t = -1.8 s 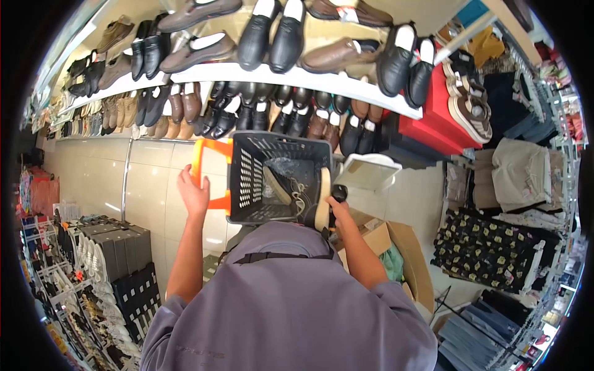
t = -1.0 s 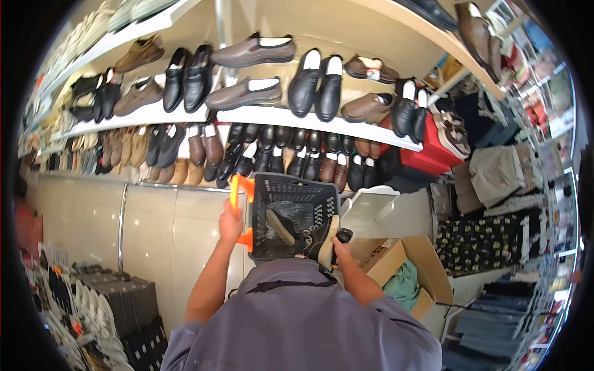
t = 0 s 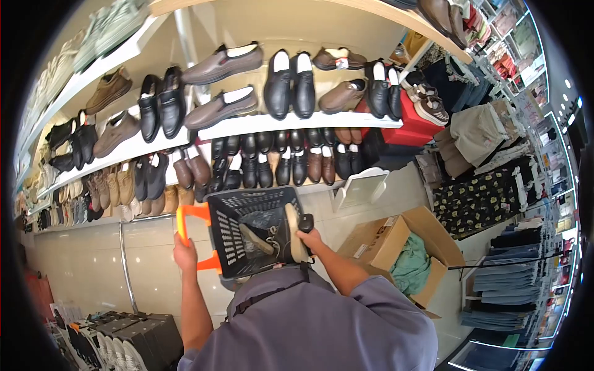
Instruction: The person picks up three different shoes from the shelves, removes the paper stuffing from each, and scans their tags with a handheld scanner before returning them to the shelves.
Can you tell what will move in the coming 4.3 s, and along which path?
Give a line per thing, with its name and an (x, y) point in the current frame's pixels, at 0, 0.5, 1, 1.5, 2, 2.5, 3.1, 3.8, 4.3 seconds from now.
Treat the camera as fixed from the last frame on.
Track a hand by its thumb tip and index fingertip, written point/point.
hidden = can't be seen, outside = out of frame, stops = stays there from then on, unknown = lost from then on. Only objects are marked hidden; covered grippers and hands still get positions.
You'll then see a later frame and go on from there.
black shopping basket with orange handle: (252, 232) (217, 233) (248, 231) stops
black handheld barcode scanner: (305, 224) (238, 225) (182, 229) (169, 232) (109, 274) (70, 286) (59, 246) (33, 223) (26, 221)
black sneaker with cream laces and sole: (288, 236) (211, 227) (159, 233) (149, 237) (97, 262) (79, 276) (49, 247) (38, 240) (29, 245)
left hand: (189, 240)/(179, 232) (172, 244)/(174, 237) (149, 256)/(163, 251) (157, 269)/(156, 257) (106, 288)/(109, 278) (83, 301)/(86, 290) (51, 269)/(45, 257) (37, 259)/(40, 248) unknown
right hand: (296, 233)/(301, 228) (226, 236)/(227, 227) (175, 242)/(171, 236) (162, 249)/(163, 236) (109, 291)/(107, 273) (76, 303)/(68, 289) (60, 262)/(58, 250) (34, 234)/(34, 226) (26, 228)/(28, 222)

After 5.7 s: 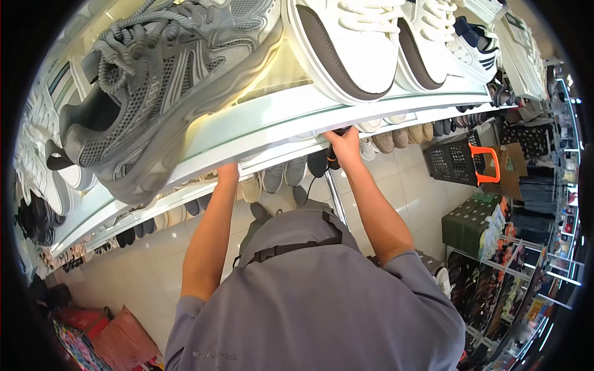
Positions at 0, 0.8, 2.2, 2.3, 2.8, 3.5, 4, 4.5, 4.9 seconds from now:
black handheld barcode scanner: (340, 133) (358, 225) (364, 146) (361, 143) (345, 128) (324, 108) (322, 109) (347, 125) (374, 234)
black sneaker with cream laces and sole: hidden (288, 137) (291, 139) (290, 138) (252, 71) hidden hidden hidden hidden
left hand: (226, 140)/(224, 134) (249, 158)/(234, 144) (257, 164)/(243, 140) (249, 156)/(237, 138) (211, 110)/(207, 99) (231, 88)/(226, 77) (215, 101)/(209, 90) (210, 119)/(211, 116) (258, 176)/(257, 178)
right hand: (325, 128)/(331, 122) (344, 230)/(349, 230) (344, 164)/(349, 148) (341, 156)/(347, 136) (334, 78)/(329, 71) (322, 78)/(321, 74) (317, 79)/(319, 70) (336, 149)/(340, 137) (362, 241)/(365, 240)

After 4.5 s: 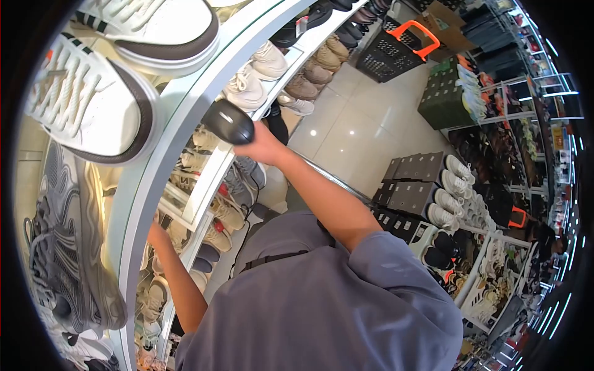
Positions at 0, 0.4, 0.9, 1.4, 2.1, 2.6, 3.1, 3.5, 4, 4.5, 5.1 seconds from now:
black shopping basket with orange handle: (392, 53) (392, 53) (392, 53) (392, 53) (392, 53) (394, 44) (392, 47) (388, 56) (386, 69) (384, 71) (372, 88)
black handheld barcode scanner: (228, 122) (354, 177) (385, 187) (401, 163) (428, 49) (421, 34) (420, 41) (416, 61) (408, 80) (394, 97) (352, 123)
left hand: (141, 208)/(142, 205) (202, 222)/(204, 223) (293, 199)/(287, 203) (317, 168)/(312, 173) (334, 95)/(332, 100) (372, 95)/(369, 101) (388, 115)/(385, 121) (390, 119)/(387, 125) (384, 140)/(380, 145) (370, 211)/(369, 214) (340, 241)/(340, 242)
right hand: (235, 150)/(233, 136) (348, 192)/(351, 188) (383, 199)/(384, 196) (399, 171)/(401, 172) (428, 57)/(429, 56) (427, 42)/(426, 37) (426, 47)/(424, 43) (425, 68)/(419, 63) (416, 89)/(408, 79) (402, 108)/(396, 105) (364, 135)/(359, 134)

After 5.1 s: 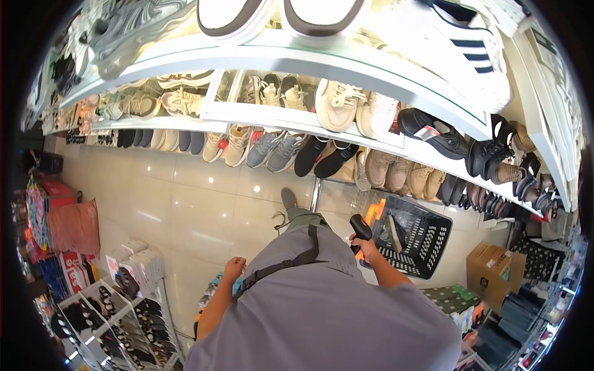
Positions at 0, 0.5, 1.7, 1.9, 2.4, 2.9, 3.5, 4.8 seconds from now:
black shopping basket with orange handle: (410, 237) (380, 233) (300, 231) (280, 231) (267, 229) (244, 213) (219, 212) (223, 228)
black handheld barcode scanner: (360, 227) (315, 225) (211, 221) (195, 216) (198, 225) (245, 254) (245, 242) (255, 227)
black sneaker with cream laces and sole: (396, 233) (396, 233) (396, 233) (396, 233) (396, 233) (396, 233) (396, 233) (249, 211)
left hand: (244, 258)/(244, 259) (217, 203)/(217, 205) (201, 204)/(206, 206) (198, 197)/(206, 208) (196, 199)/(196, 195) (170, 193)/(167, 196) (156, 187)/(153, 182) (247, 204)/(244, 203)
right hand: (353, 244)/(353, 238) (306, 241)/(307, 235) (205, 235)/(219, 225) (191, 232)/(197, 214) (193, 242)/(195, 232) (234, 261)/(236, 258) (238, 251)/(240, 251) (252, 224)/(250, 227)

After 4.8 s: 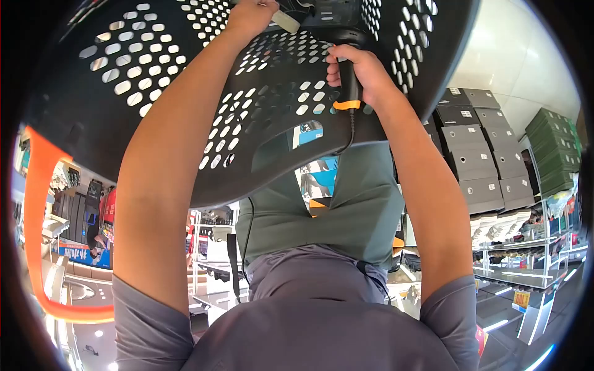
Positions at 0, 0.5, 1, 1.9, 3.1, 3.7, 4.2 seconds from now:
black handheld barcode scanner: (345, 51) (317, 35) (329, 42) outside outside outside outside
black sneaker with cream laces and sole: (295, 15) (275, 11) (267, 4) outside hidden hidden hidden
left hand: (276, 4)/(270, 5) outside outside unknown
right hand: (333, 48)/(329, 58) (307, 39)/(304, 53) (319, 52)/(315, 61) outside outside outside outside

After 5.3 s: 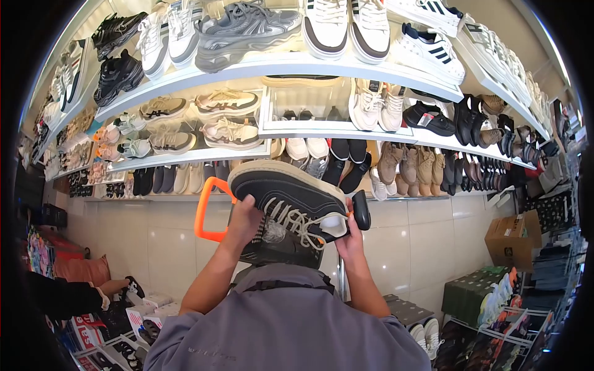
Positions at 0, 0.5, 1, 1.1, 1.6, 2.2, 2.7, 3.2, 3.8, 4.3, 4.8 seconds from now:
black shopping basket with orange handle: (278, 243) (278, 243) (278, 243) (278, 243) (278, 243) (278, 243) (280, 223) (285, 221) (278, 225) (252, 225) (227, 227)
black handheld barcode scanner: (360, 211) (360, 195) (330, 220) (328, 226) (317, 226) (318, 231) (323, 258) (328, 255) (326, 261) (286, 270) (264, 264)
black sneaker with cream laces and sole: (290, 197) (281, 167) (297, 107) (300, 106) stops
left hand: (254, 196)/(263, 181) (241, 161)/(248, 159) (267, 103)/(271, 113) (271, 101)/(275, 111) (277, 114)/(267, 116) (263, 124)/(258, 122) (210, 206)/(204, 194) (216, 217)/(211, 217) (212, 216)/(208, 214) (185, 225)/(183, 224) (162, 226)/(159, 225)
right hand: (350, 215)/(346, 200) (353, 197)/(347, 183) (319, 222)/(319, 213) (316, 228)/(316, 219) (305, 230)/(305, 221) (306, 238)/(307, 237) (315, 269)/(323, 264) (322, 264)/(327, 263) (319, 271)/(324, 270) (282, 282)/(290, 275) (261, 276)/(270, 268)

